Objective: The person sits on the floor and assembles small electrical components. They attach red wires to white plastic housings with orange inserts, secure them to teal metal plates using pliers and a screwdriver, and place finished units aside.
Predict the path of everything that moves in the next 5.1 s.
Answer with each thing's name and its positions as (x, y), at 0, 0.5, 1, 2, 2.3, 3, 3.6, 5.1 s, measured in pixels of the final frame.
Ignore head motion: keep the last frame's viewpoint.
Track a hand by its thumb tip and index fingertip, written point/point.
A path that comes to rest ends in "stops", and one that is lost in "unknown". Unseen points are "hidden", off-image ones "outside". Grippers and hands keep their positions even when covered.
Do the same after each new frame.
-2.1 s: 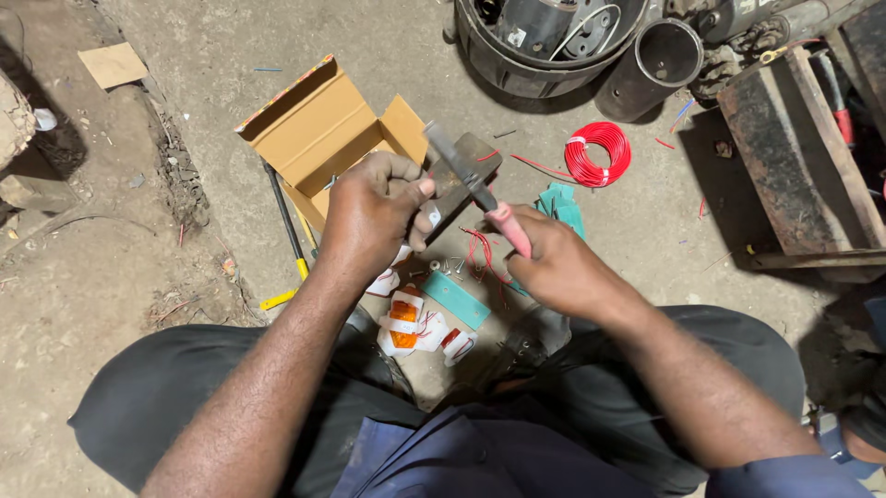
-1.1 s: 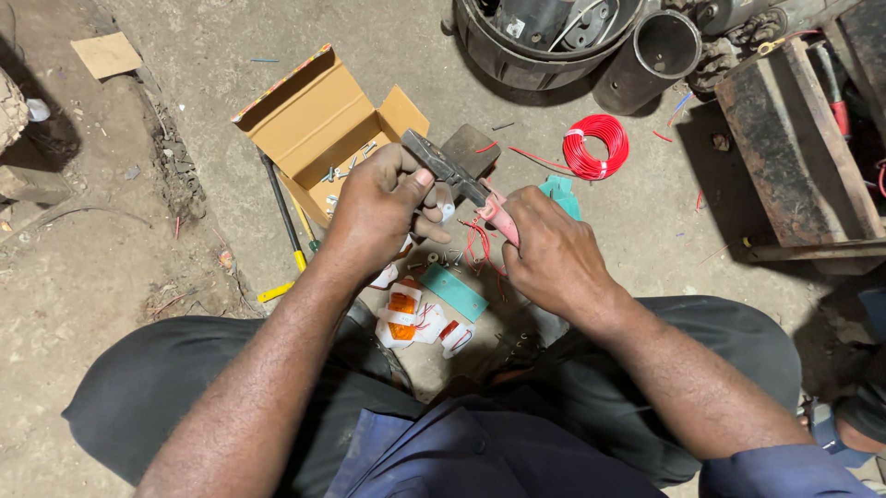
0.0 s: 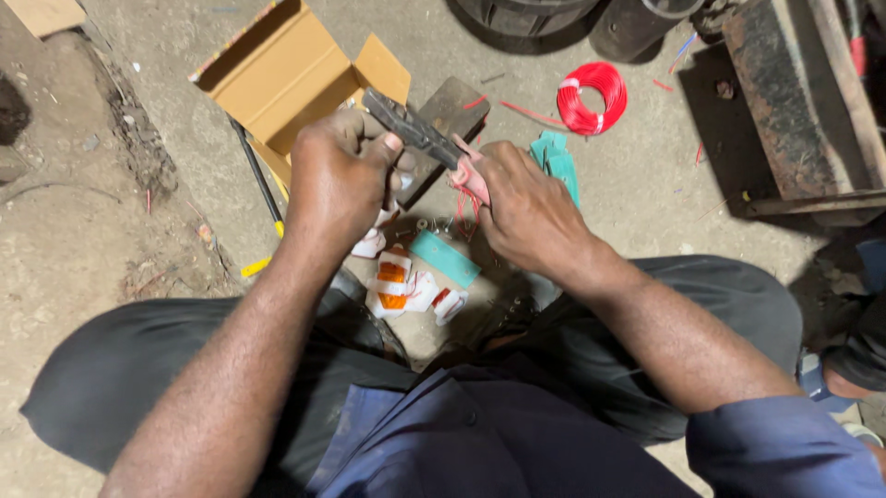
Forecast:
pink-handled pliers: (451, 158) (456, 179) (502, 161) (562, 200) (572, 261) stops
white marker light with orange lens: (400, 183) (395, 193) (411, 164) (330, 157) (340, 148) (374, 172) (410, 179) (410, 177)
teal strip with holes: (444, 259) (444, 259) (444, 259) (444, 259) (444, 259) (420, 231) (373, 156) (315, 160)
left hand: (398, 134)/(401, 149) (380, 130)/(379, 154) (371, 124)/(379, 144) (319, 123)/(317, 93) (341, 125)/(314, 104) (377, 138)/(376, 107) (412, 139)/(410, 122) (411, 139)/(405, 137)
right hand: (488, 199)/(480, 164) (471, 224)/(451, 204) (512, 231)/(462, 198) (583, 242)/(581, 229) (481, 257)/(487, 241) (454, 245)/(460, 233) (453, 174)/(453, 160) (445, 181)/(448, 147)

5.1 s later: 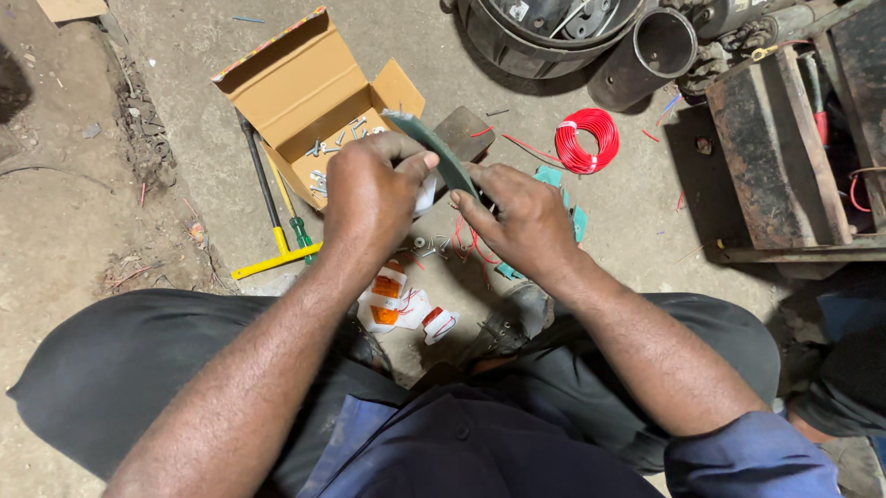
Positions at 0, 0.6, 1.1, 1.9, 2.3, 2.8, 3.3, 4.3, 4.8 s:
white marker light with orange lens: (425, 194) (436, 210) (457, 220) (464, 174) (452, 153) (488, 164) (470, 164) (445, 132) (431, 137)
teal strip with holes: (435, 155) (456, 182) (475, 198) (470, 203) (459, 187) (451, 239) (434, 212) (411, 161) (408, 159)
left hand: (430, 158)/(423, 157) (438, 184)/(434, 164) (463, 200)/(456, 171) (485, 200)/(472, 133) (464, 158)/(461, 122) (512, 199)/(489, 129) (491, 205)/(466, 112) (466, 159)/(446, 102) (452, 161)/(427, 98)
right hand: (457, 200)/(463, 169) (473, 179)/(461, 165) (492, 156)/(492, 154) (529, 123)/(513, 120) (485, 174)/(486, 156) (475, 230)/(502, 106) (451, 219)/(485, 109) unknown

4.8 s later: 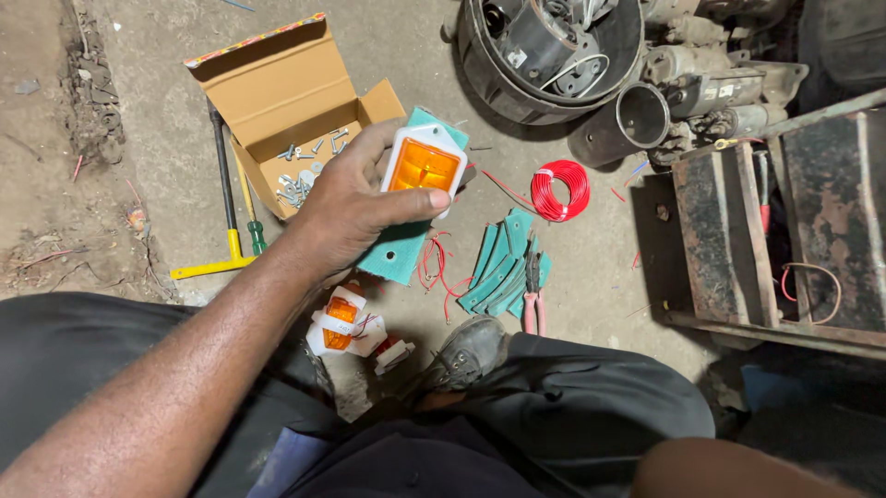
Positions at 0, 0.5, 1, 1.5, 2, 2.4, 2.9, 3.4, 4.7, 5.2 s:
white marker light with orange lens: (424, 170) (428, 178) (435, 186) (436, 177) (432, 173) (435, 168) (375, 198) (367, 216) (366, 220) (379, 236)
teal strip with holes: (410, 208) (413, 212) (413, 221) (414, 220) (410, 217) (414, 205) (358, 222) (351, 238) (349, 239) (362, 257)
dark rectangular metal block: (436, 177) (436, 177) (436, 177) (436, 177) (436, 177) (436, 177) (436, 177) (436, 177) (436, 177) (412, 184)
left hand: (444, 199)/(424, 128) (445, 206)/(428, 153) (446, 208)/(434, 153) (443, 201)/(436, 148) (440, 194)/(433, 144) (441, 198)/(422, 133) (381, 212)/(371, 198) (369, 224)/(367, 220) (369, 228)/(370, 225) (382, 245)/(381, 243)

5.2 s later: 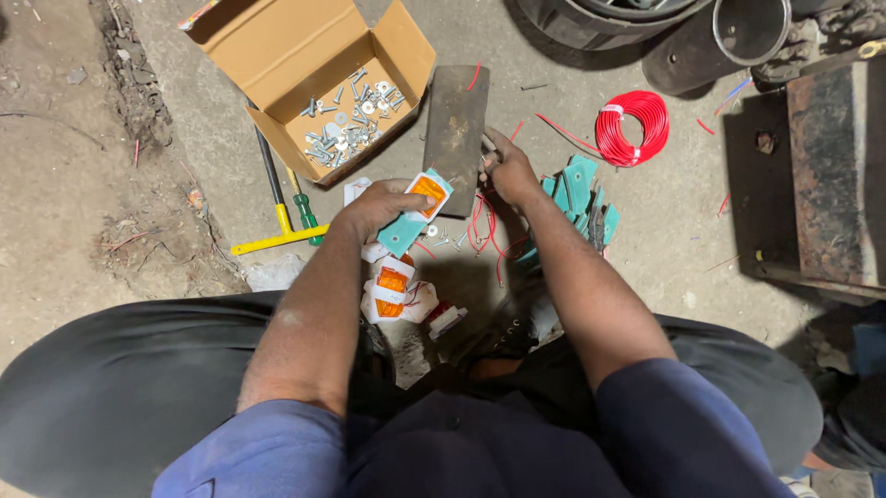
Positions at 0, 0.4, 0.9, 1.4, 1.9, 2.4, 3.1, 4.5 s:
white marker light with orange lens: (426, 195) (434, 202) (405, 171) (391, 161) (394, 148) (391, 150) (403, 159) (414, 173)
teal strip with holes: (411, 219) (417, 225) (396, 198) (385, 189) (388, 180) (386, 180) (392, 187) (401, 201)
dark rectangular metal block: (455, 138) (455, 138) (455, 138) (459, 142) (481, 121) (485, 98) (464, 104) (454, 108)
left hand: (430, 205)/(430, 202) (435, 211)/(436, 213) (404, 176)/(412, 176) (389, 163)/(398, 163) (390, 151)/(400, 151) (390, 153)/(399, 153) (404, 167)/(405, 166) (417, 185)/(418, 176)
right hand: (484, 161)/(481, 125) (506, 116)/(502, 103) (499, 81)/(482, 77) (479, 152)/(434, 132) (501, 155)/(516, 84) (473, 82)/(531, 83) (440, 114)/(494, 114) (423, 123)/(494, 113)

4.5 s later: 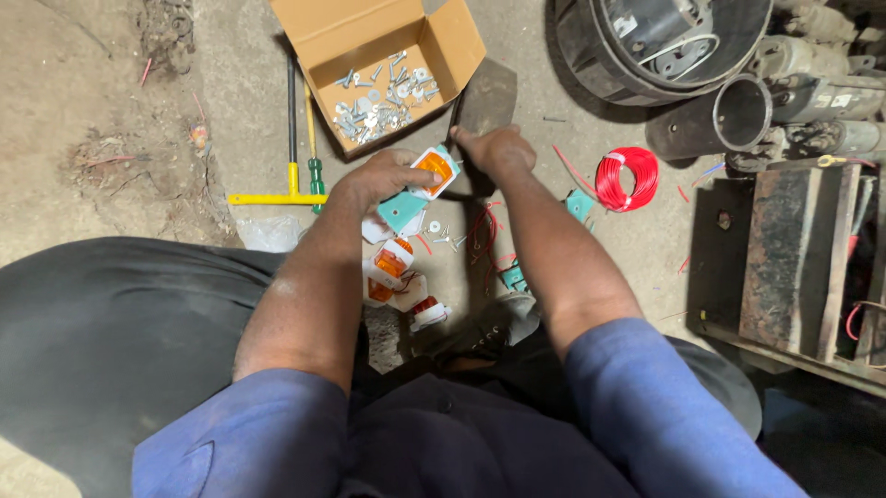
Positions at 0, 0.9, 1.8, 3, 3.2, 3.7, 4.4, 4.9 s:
pink-handled pliers: (586, 280) (586, 280) (586, 280) (586, 280) (586, 280) (682, 262) (479, 292) (481, 291)
right hand: (449, 128)/(513, 137) (483, 179)/(485, 168) (456, 174)/(453, 163) (632, 263)/(631, 237) (568, 292)/(582, 276) (659, 278)/(660, 269) (471, 304)/(488, 286) (464, 157)/(467, 143)

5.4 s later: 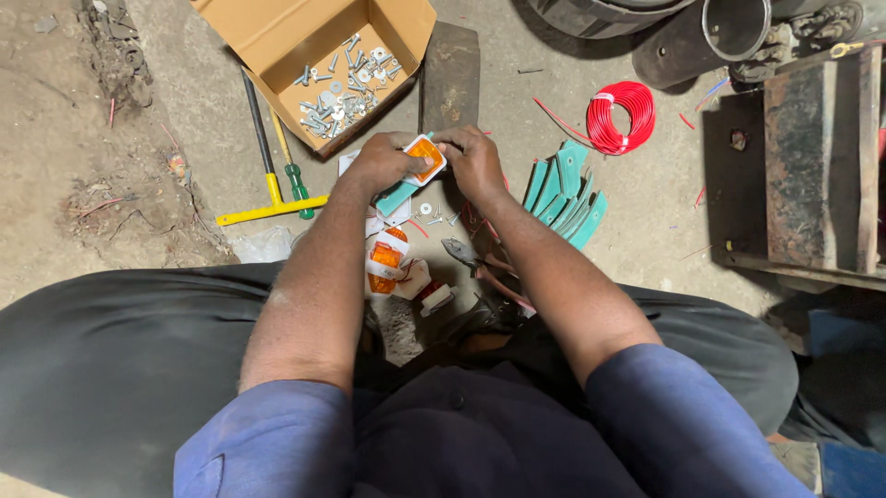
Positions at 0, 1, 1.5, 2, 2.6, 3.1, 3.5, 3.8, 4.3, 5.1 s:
pink-handled pliers: (482, 268) (482, 268) (484, 256) (467, 172) (481, 157) (479, 145) (472, 158) (481, 229) (468, 272) (468, 272)
white marker light with orange lens: (424, 159) (421, 158) (423, 152) (425, 153) (425, 156) (423, 154) (422, 154) (406, 144) (425, 128) (447, 141)
teal strip with holes: (403, 185) (405, 182) (406, 180) (407, 179) (407, 181) (405, 180) (404, 178) (397, 172) (444, 150) (484, 137)
left hand: (427, 167)/(427, 151) (428, 164)/(419, 151) (427, 161)/(418, 154) (429, 160)/(426, 152) (429, 163)/(424, 152) (428, 157)/(422, 151) (427, 158)/(420, 152) (415, 145)/(397, 113) (434, 123)/(410, 102) (447, 149)/(452, 121)
right hand: (439, 146)/(434, 134) (462, 230)/(477, 219) (495, 263)/(510, 251) (473, 183)/(479, 168) (488, 172)/(494, 174) (483, 162)/(490, 167) (475, 171)/(483, 173) (475, 241)/(485, 236) (464, 172)/(468, 156) (521, 120)/(506, 117)

